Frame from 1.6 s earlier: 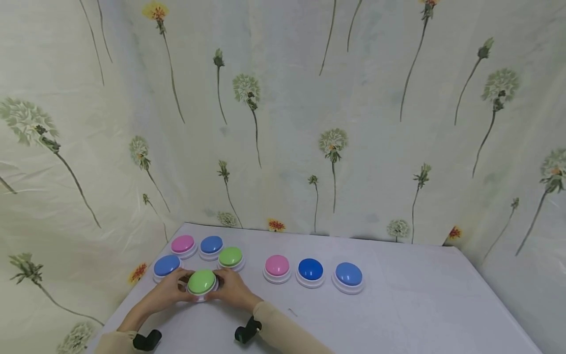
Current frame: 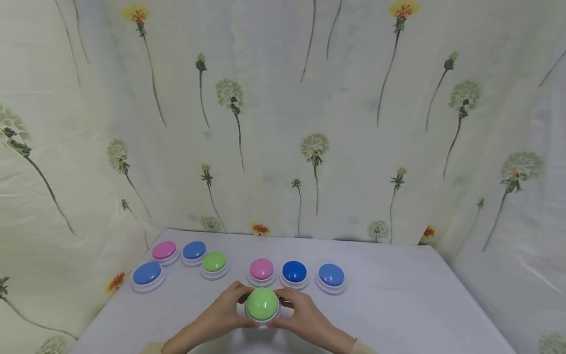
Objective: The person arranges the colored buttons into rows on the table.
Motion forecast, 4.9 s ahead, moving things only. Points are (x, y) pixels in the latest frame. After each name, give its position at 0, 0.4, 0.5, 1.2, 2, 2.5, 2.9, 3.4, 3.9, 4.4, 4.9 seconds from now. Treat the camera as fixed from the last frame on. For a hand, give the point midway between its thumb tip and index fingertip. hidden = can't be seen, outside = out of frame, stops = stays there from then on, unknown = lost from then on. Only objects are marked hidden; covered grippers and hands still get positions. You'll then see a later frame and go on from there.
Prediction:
green button with white base: (262, 305) (295, 315) (301, 317) (347, 325) (373, 300) (370, 286) (367, 281) stops
left hand: (272, 303) (303, 313) (308, 315) (352, 323) (374, 297) (373, 288) (372, 285) (373, 285) (371, 307) (327, 306) (299, 303)
right hand: (278, 302) (311, 312) (316, 313) (363, 324) (389, 301) (389, 288) (386, 282) (385, 281) (374, 278) (343, 284) (322, 296)

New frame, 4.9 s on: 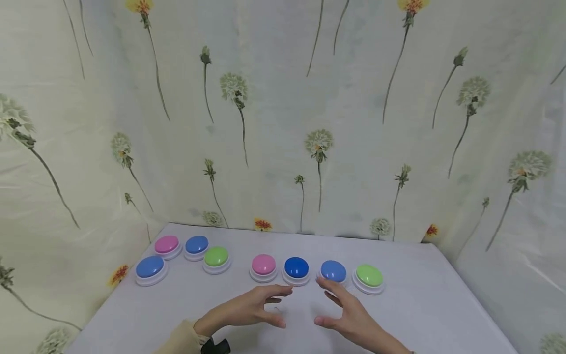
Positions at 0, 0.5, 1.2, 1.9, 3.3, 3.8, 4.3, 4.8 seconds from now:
green button with white base: (217, 258) (217, 258) (217, 258) (215, 257) (210, 260) (222, 266) (244, 282) (253, 295)
left hand: (302, 300) (266, 289) (219, 258) (218, 257) (220, 261) (230, 267) (249, 281) (259, 293)
right hand: (324, 292) (293, 290) (258, 257) (235, 251) (228, 259) (238, 265) (259, 282) (268, 294)

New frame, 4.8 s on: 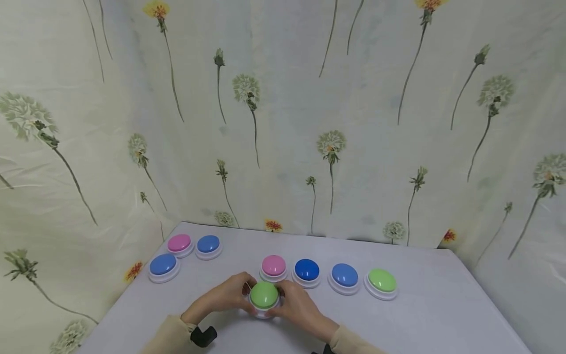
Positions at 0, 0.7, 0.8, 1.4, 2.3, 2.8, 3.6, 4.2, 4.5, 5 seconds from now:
left hand: (269, 295) (269, 299) (268, 299) (266, 289) (258, 276) (233, 282) (195, 277) (178, 267) stops
right hand: (278, 296) (280, 302) (280, 301) (282, 290) (278, 278) (247, 281) (203, 281) (196, 267) stops

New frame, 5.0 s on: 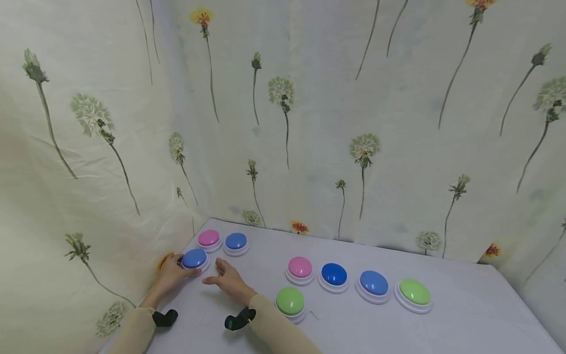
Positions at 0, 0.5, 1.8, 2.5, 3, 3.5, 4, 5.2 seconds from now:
light blue button with white base: (195, 260) (202, 272) (221, 273) (271, 284) (302, 288) (330, 300) (332, 316) (332, 312)
left hand: (206, 260) (212, 270) (231, 271) (280, 281) (311, 287) (338, 298) (339, 314) (254, 253)
right hand: (224, 266) (224, 267) (239, 272) (289, 282) (320, 286) (348, 299) (350, 315) (274, 269)

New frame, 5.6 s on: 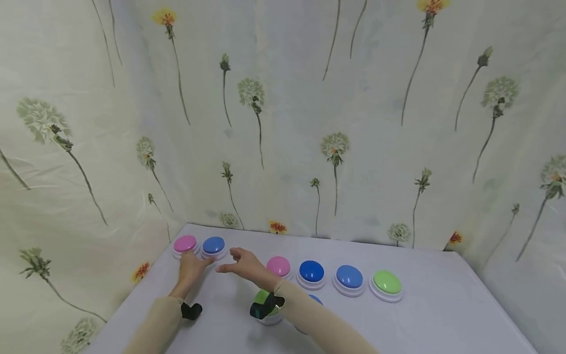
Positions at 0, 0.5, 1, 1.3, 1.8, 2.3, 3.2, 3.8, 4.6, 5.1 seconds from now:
light blue button with white base: (213, 247) (213, 246) (212, 246) (212, 247) (212, 255) (216, 262) (217, 259) (238, 258) (295, 282) (330, 298)
left hand: (219, 251) (227, 249) (226, 247) (226, 248) (222, 254) (227, 260) (229, 257) (248, 257) (305, 282) (338, 296)
right hand: (237, 256) (231, 255) (231, 259) (235, 258) (236, 257) (233, 259) (235, 256) (255, 257) (313, 280) (347, 296)

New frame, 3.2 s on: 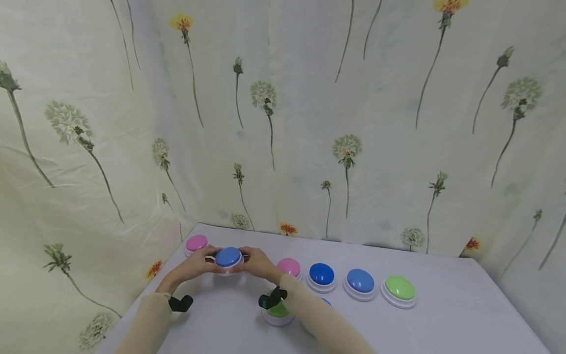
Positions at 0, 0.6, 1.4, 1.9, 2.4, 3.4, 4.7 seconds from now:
light blue button with white base: (228, 259) (248, 259) (306, 284) (341, 302) (366, 314) (366, 324) (364, 321)
left hand: (239, 257) (258, 258) (315, 284) (348, 300) (372, 311) (372, 322) (338, 292)
right hand: (246, 256) (265, 258) (323, 283) (358, 300) (380, 312) (379, 324) (360, 298)

